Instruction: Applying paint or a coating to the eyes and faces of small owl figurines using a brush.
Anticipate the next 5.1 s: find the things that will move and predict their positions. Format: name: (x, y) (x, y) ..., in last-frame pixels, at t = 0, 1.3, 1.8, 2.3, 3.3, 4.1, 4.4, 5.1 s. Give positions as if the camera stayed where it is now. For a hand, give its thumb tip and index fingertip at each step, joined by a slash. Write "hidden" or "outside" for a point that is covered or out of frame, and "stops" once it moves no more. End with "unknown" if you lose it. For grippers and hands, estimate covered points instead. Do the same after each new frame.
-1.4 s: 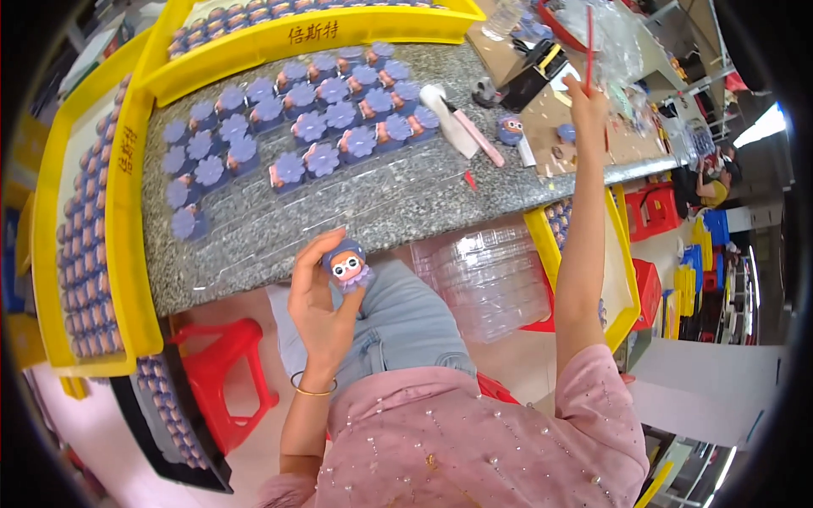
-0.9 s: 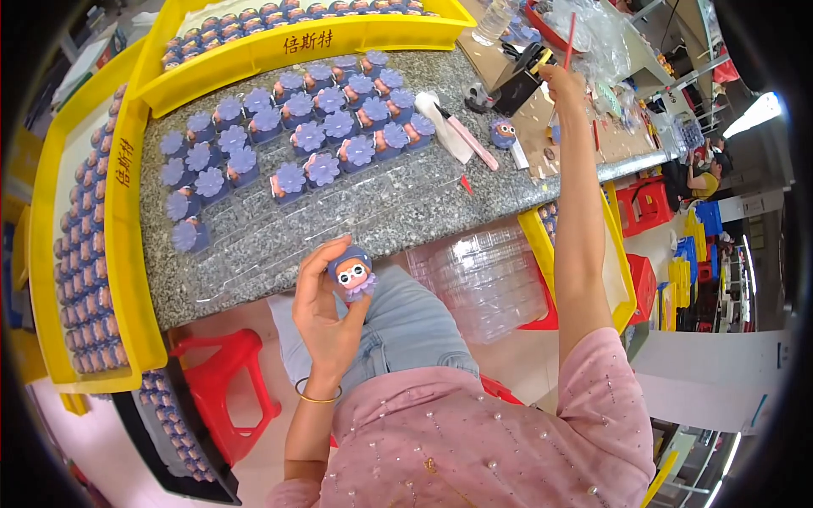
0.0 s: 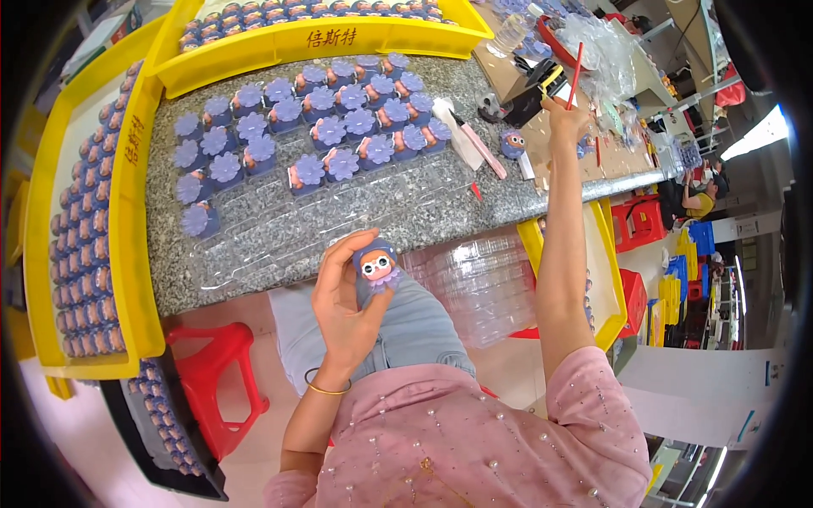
red-handled paintbrush: (574, 81) (323, 119) outside (503, 6) (474, 210) (434, 274) (440, 269) (554, 62)
purple owl figurine: (376, 264) (349, 191) outside hidden hidden hidden hidden hidden
purple owl figurine: (198, 220) (198, 220) (200, 234) (204, 259) (342, 261) (351, 271) (357, 264) (351, 260)
left hand: (392, 282)/(366, 236) (351, 226)/(323, 170) (219, 248)/(189, 217) (195, 249)/(202, 226) (365, 276)/(330, 232) (360, 275)/(345, 243) (368, 271)/(350, 238) (364, 271)/(341, 234)
right hand: (543, 101)/(555, 102) (356, 197)/(349, 148) outside outside (440, 227)/(424, 238) (375, 274)/(387, 254) (380, 271)/(395, 250) (544, 84)/(550, 103)

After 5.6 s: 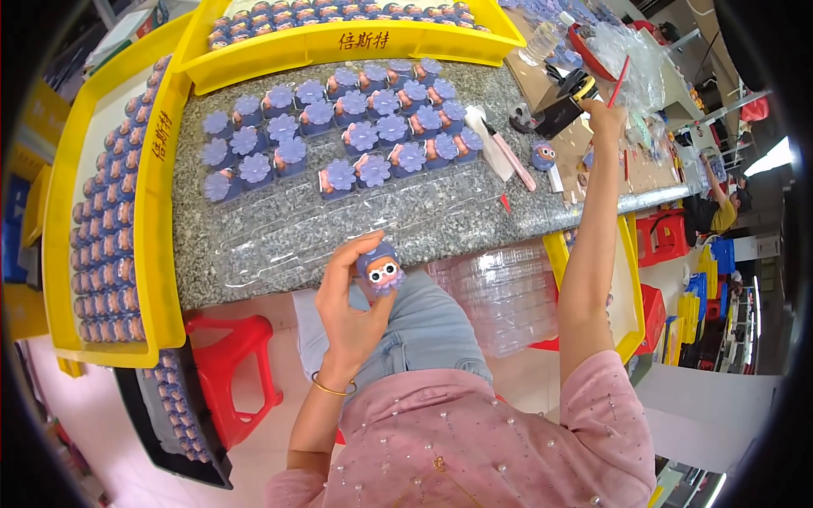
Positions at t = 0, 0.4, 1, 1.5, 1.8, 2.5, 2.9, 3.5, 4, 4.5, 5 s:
red-handled paintbrush: (617, 86) (610, 91) (399, 223) (374, 179) outside outside (472, 199) (461, 253) (450, 273) (486, 229) (502, 209)
purple owl figurine: (380, 267) (394, 274) (396, 268) (392, 252) (394, 26) hidden hidden hidden hidden hidden hidden
purple owl figurine: (221, 185) (221, 185) (221, 185) (221, 185) (221, 185) (192, 204) (323, 237) (355, 272) (372, 271) (367, 272) (373, 280)
left hand: (392, 279)/(373, 243) (405, 286)/(389, 247) (398, 278)/(398, 242) (395, 268)/(392, 223) (261, 213)/(210, 168) (177, 214)/(191, 195) (281, 234)/(324, 214) (374, 284)/(340, 241) (379, 279)/(366, 244) (379, 288)/(357, 243) (392, 298)/(369, 249)
right hand: (586, 101)/(594, 113) (580, 111)/(589, 113) (444, 262)/(433, 190) (409, 271)/(398, 185) (387, 30)/(402, 14) outside (442, 210)/(428, 192) (425, 239)/(409, 237) (408, 266)/(414, 259) (464, 221)/(433, 199) (442, 226)/(434, 238)

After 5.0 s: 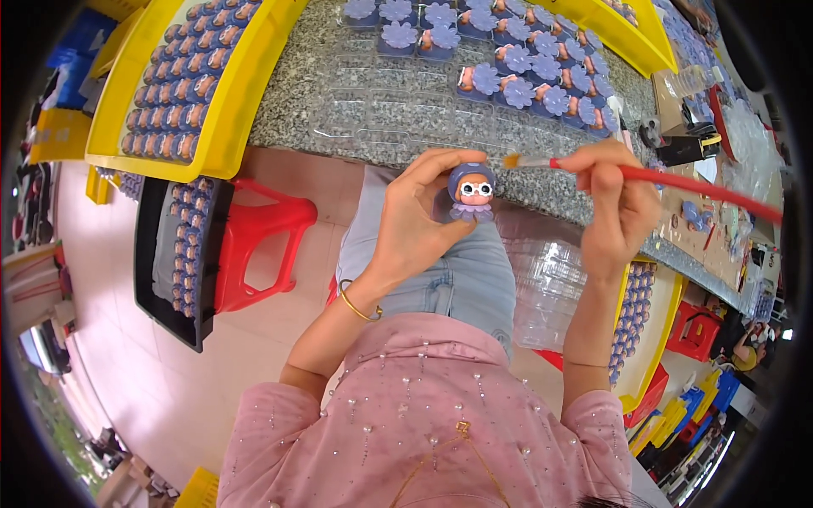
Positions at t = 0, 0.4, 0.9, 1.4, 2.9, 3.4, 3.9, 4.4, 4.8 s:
red-handled paintbrush: (642, 174) (581, 202) (570, 265) (611, 182) (643, 229) (629, 237) (576, 266) (605, 240) (549, 246)
purple owl figurine: (471, 192) (466, 186) (473, 180) (174, 53) hidden hidden hidden hidden hidden
purple owl figurine: (398, 38) (398, 38) (398, 38) (398, 38) hidden (423, 167) (453, 222) (467, 206) (475, 209)
left hand: (480, 219)/(484, 158) (479, 216)/(474, 145) (467, 203)/(476, 143) (193, 44)/(178, 37) (423, 49)/(402, 23) (407, 124)/(429, 123) (436, 196)/(474, 195) (475, 225)/(468, 170) (482, 226)/(475, 182)
right hand: (585, 158)/(564, 171) (552, 188)/(547, 186) (499, 192)/(504, 197) (583, 164)/(596, 169) (636, 163)/(629, 136) (626, 242)/(600, 209) (527, 242)/(527, 230) (580, 220)/(563, 209) (513, 217)/(519, 208)

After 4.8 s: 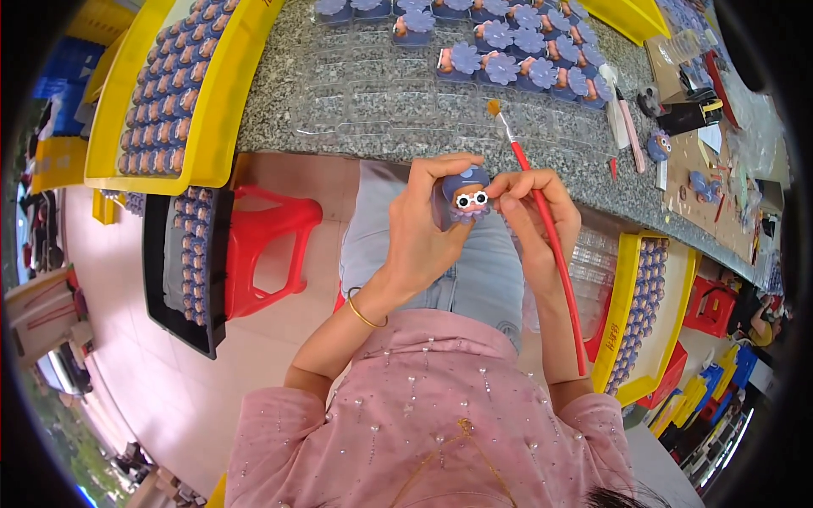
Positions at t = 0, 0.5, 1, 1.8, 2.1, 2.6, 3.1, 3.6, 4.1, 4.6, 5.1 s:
red-handled paintbrush: (549, 226) (601, 199) (608, 234) (636, 219) (636, 220) (626, 262) (691, 162) (618, 73) (677, 83) (583, 129) (582, 124)
purple owl figurine: (466, 193) (462, 192) (456, 188) (465, 188) (463, 190) (458, 193) (467, 192) (475, 185) (482, 184) hidden hidden
white cloth: (615, 112) (615, 112) (615, 112) (615, 112) (615, 112) (615, 112) (615, 112) (614, 110) (604, 117) (465, 208) (473, 209)
left hand: (479, 211)/(465, 165) (478, 219)/(462, 163) (469, 212)/(455, 160) (474, 212)/(465, 157) (472, 216)/(463, 160) (465, 215)/(458, 164) (478, 219)/(464, 161) (489, 211)/(477, 156) (496, 208)/(483, 158) (499, 230)/(481, 190) (511, 237)/(488, 185)
right hand: (509, 198)/(514, 189) (588, 183)/(557, 158) (568, 212)/(566, 192) (617, 193)/(590, 181) (612, 193)/(585, 183) (557, 211)/(553, 204) (655, 157)/(639, 157) (616, 100)/(621, 105) (633, 135)/(629, 120) (488, 212)/(487, 183) (495, 221)/(502, 191)

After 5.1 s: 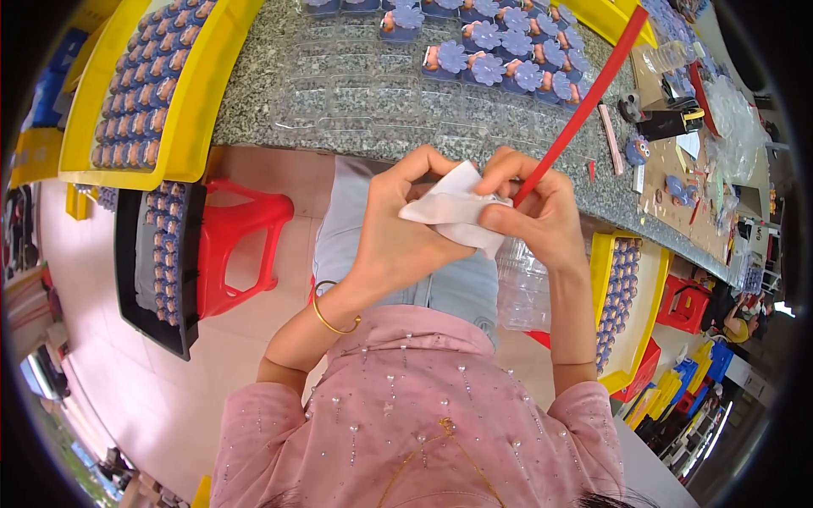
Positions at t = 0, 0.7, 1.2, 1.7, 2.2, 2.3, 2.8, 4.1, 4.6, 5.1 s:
red-handled paintbrush: (569, 130) (688, 144) (664, 139) (543, 138) (514, 130) (506, 123) (603, 128) (685, 106) (657, 200) (635, 179)
purple owl figurine: hidden (455, 181) (453, 175) (454, 177) (457, 174) (457, 173) (161, 69) hidden hidden hidden
purple owl figurine: (446, 58) (446, 58) (446, 58) (446, 58) (446, 58) (446, 58) (446, 58) (446, 58) (448, 47) (465, 154)
white cloth: (457, 210) (632, 126) (604, 134) stops
left hand: (492, 237)/(470, 185) (471, 212)/(455, 145) (469, 199)/(454, 139) (468, 194)/(456, 143) (452, 202)/(466, 135) (454, 200)/(463, 129) (177, 84)/(160, 39) (442, 93)/(450, 44) (430, 24)/(449, 41) (442, 115)/(482, 137)
right hand: (478, 221)/(485, 191) (656, 130)/(654, 129) (629, 137)/(628, 127) (498, 190)/(498, 164) (477, 181)/(472, 148) (487, 172)/(463, 147) (565, 161)/(552, 138) (670, 106)/(669, 114) (670, 205)/(651, 181) (602, 162)/(576, 156)

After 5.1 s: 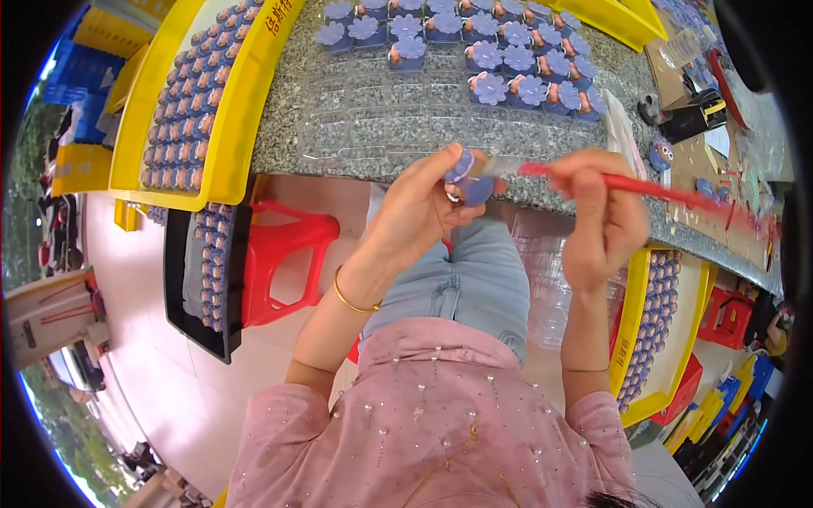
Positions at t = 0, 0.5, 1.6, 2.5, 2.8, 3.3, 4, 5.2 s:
red-handled paintbrush: (629, 185) (633, 205) (563, 199) (726, 127) (738, 128) (735, 142) (499, 186) outside
purple owl figurine: (469, 177) (474, 211) (469, 186) (484, 190) (491, 191) (498, 191) (498, 196) outside
left hand: (445, 142)/(487, 158) (472, 199)/(494, 186) (471, 208)/(473, 151) (484, 205)/(493, 155) (489, 212)/(504, 160) (503, 216)/(508, 158) (493, 202)/(517, 164) (415, 84)/(399, 52)
right hand: (590, 172)/(566, 168) (604, 190)/(582, 193) (538, 182)/(531, 166) (707, 114)/(707, 135) (710, 122)/(715, 137) (699, 129)/(705, 131) (534, 193)/(522, 142) outside

